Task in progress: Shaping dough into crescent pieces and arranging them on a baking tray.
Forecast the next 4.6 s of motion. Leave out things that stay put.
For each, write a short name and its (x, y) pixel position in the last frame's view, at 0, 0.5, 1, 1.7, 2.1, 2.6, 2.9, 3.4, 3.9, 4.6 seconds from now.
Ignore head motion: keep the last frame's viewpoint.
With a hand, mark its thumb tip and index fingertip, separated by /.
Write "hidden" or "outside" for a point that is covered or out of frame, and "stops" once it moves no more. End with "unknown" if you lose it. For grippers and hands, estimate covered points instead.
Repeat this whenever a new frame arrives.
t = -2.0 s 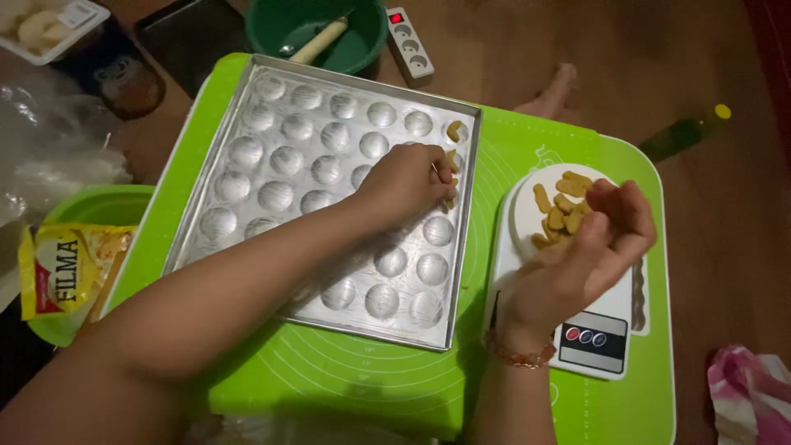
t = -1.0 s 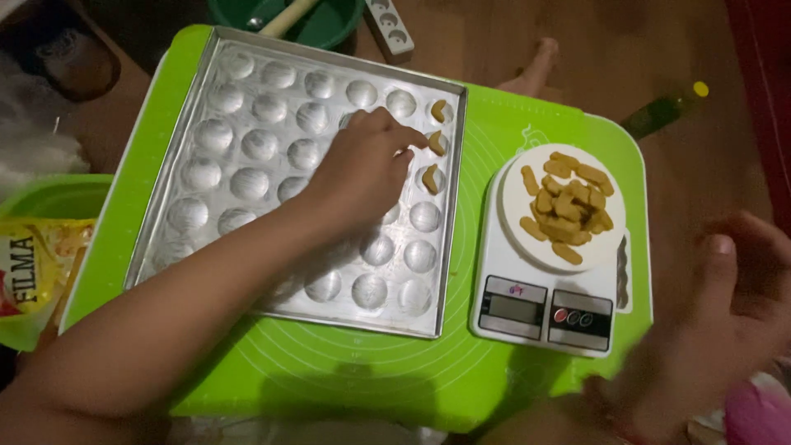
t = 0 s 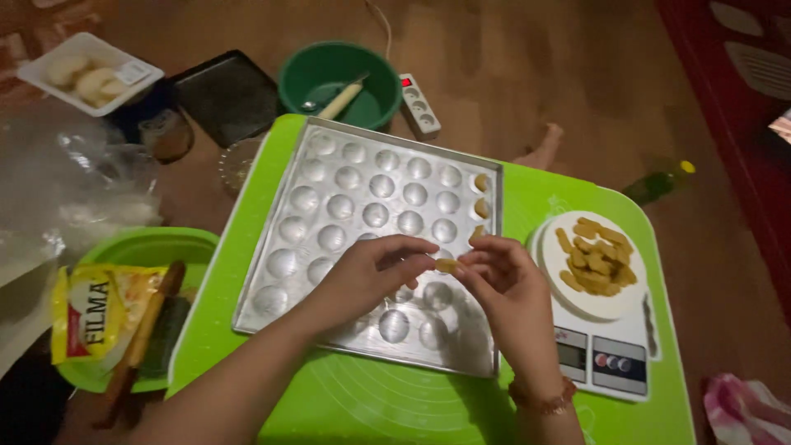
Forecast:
small tan dough piece: (446, 265) (430, 248) hidden hidden hidden hidden (421, 233) (433, 255) (436, 255) (433, 263)
left hand: (427, 266)/(437, 255) (416, 253)/(418, 258) (421, 261)/(421, 271) (421, 263)/(427, 269) (419, 260)/(422, 261) (419, 269)/(422, 270) (412, 247)/(413, 242) (417, 249)/(418, 258) (421, 250)/(421, 262) (418, 264)/(420, 268)
right hand: (463, 271)/(474, 244) (431, 273)/(445, 235) (425, 267)/(442, 231) (429, 269)/(440, 238) (432, 265)/(453, 227) (430, 270)/(452, 220) (412, 283)/(463, 213) (421, 266)/(455, 228) (427, 264)/(465, 228) (424, 275)/(474, 217)

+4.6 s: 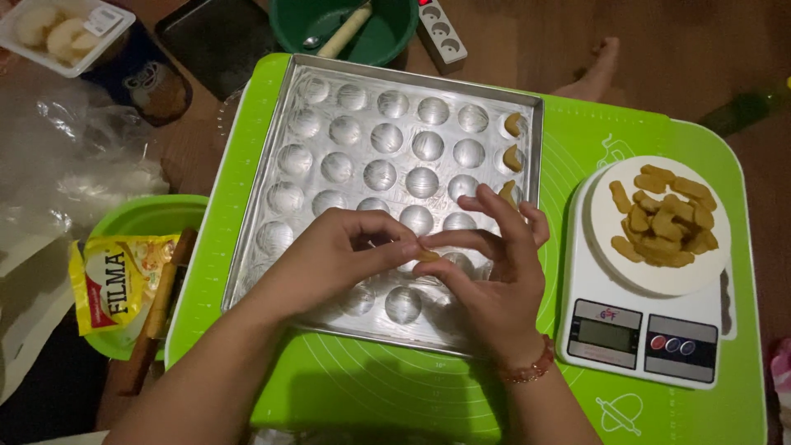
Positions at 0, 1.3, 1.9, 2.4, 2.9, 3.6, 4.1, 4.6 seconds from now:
small tan dough piece: (428, 256) (442, 257) (510, 243) (500, 231) stops
left hand: (412, 253)/(417, 256) (422, 251)/(419, 240) (504, 234)/(500, 226) (496, 204)/(496, 202) (403, 224)/(412, 211) (415, 267)/(431, 242) (404, 243)/(413, 223) (402, 238)/(408, 219)
right hand: (418, 270)/(483, 191) (723, 235)/(732, 192) (744, 242)/(726, 207) (762, 258)/(743, 218) (672, 251)/(678, 235) (426, 278)/(432, 250) (433, 263)/(438, 236) (424, 266)/(435, 217)

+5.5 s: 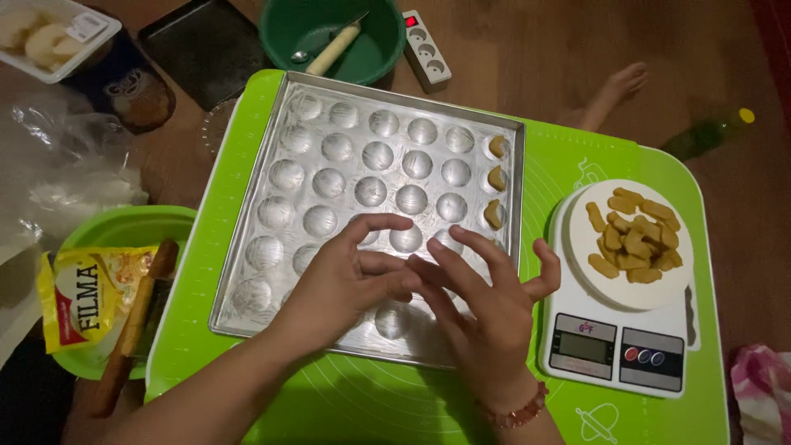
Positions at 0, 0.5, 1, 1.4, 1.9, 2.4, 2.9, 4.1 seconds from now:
small tan dough piece: hidden hidden (426, 274) (428, 287) (433, 290) (429, 279) (424, 269) (433, 278)
left hand: (413, 284)/(408, 231) (417, 282)/(414, 236) (403, 262)/(405, 212) (388, 242)/(411, 216) (424, 292)/(419, 218) (418, 276)/(401, 213) (389, 246)/(402, 211) (368, 229)/(413, 210)
right hand: (418, 279)/(430, 241) (419, 291)/(456, 234) (421, 286)/(490, 226) (417, 290)/(491, 205) (418, 306)/(505, 219) (425, 286)/(519, 227) (434, 277)/(539, 213) (431, 295)/(523, 229)

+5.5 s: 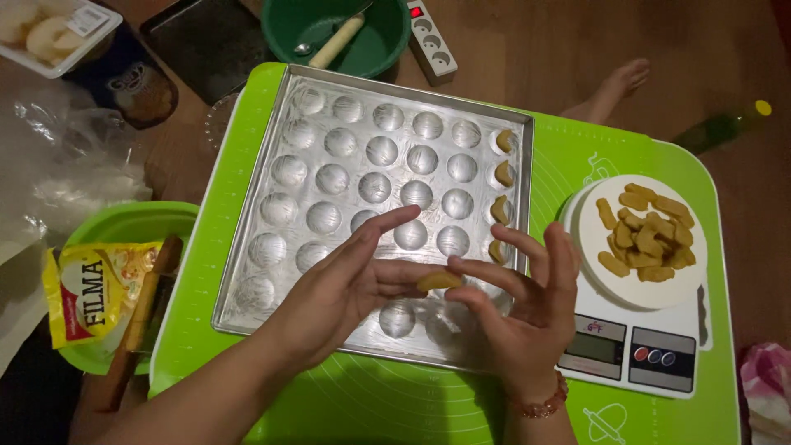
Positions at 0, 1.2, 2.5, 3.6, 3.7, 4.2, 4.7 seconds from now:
small tan dough piece: (439, 281) (487, 295) (485, 295) hidden hidden hidden hidden
small tan dough piece: (607, 213) (607, 213) (600, 207) (414, 258) (421, 261) (418, 268) hidden
left hand: (365, 228)/(416, 213) (350, 217)/(375, 193) (394, 254)/(410, 241) (401, 258)/(403, 237) (405, 261)/(408, 235) (404, 268)/(397, 236) (407, 279)/(401, 241)
right hand: (448, 302)/(551, 225) (503, 298)/(474, 251) (607, 221)/(610, 194) (426, 274)/(429, 247) (423, 276)/(426, 252) (421, 279)/(437, 242) (415, 287)/(431, 236)

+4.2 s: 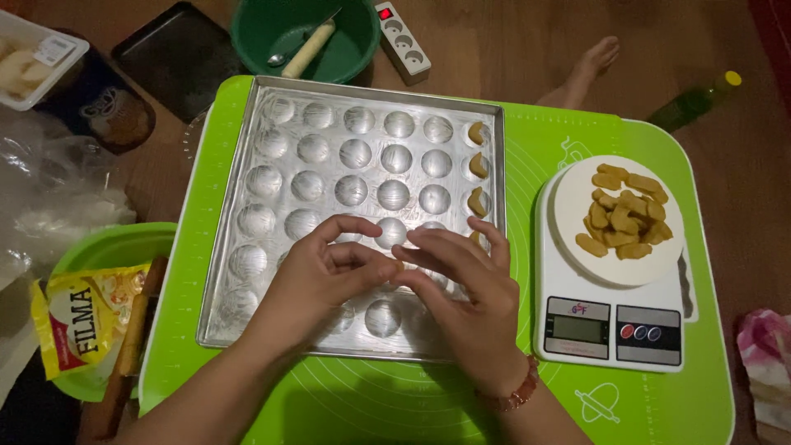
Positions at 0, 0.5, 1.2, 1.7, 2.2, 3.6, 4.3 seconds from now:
small tan dough piece: (400, 266) hidden hidden hidden hidden (419, 299) (413, 269)
left hand: (387, 268)/(380, 237) (390, 278)/(384, 241) (394, 278)/(394, 239) (396, 274)/(397, 233) (395, 279)/(390, 233) (409, 301)/(401, 235) (400, 273)/(391, 226)
right hand: (403, 277)/(415, 239) (397, 285)/(407, 234) (394, 283)/(404, 225) (402, 279)/(422, 214) (393, 301)/(418, 224) (397, 304)/(424, 221) (392, 317)/(446, 210)

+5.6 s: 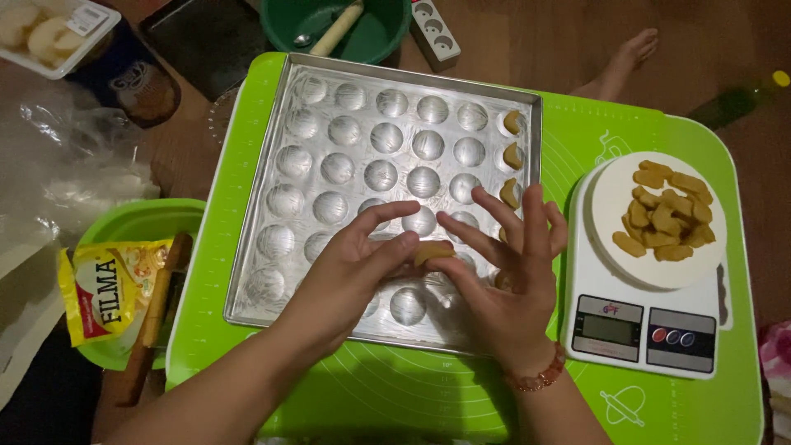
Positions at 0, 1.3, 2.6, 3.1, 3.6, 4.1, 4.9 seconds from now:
small tan dough piece: (434, 251) (505, 327) (499, 327) (499, 327) hidden hidden hidden
small tan dough piece: hidden hidden hidden (673, 194) (539, 219) (402, 245) hidden
left hand: (409, 237)/(420, 211) (398, 233)/(408, 214) (400, 241)/(412, 228) (401, 249)/(413, 231) (411, 266)/(414, 249) (385, 231)/(389, 232) (397, 251)/(400, 217)
right hand: (436, 265)/(530, 187) (515, 334)/(478, 255) (692, 205)/(702, 190) (681, 206)/(703, 171) (412, 278)/(413, 191) (402, 262)/(416, 194) (404, 258)/(433, 179)

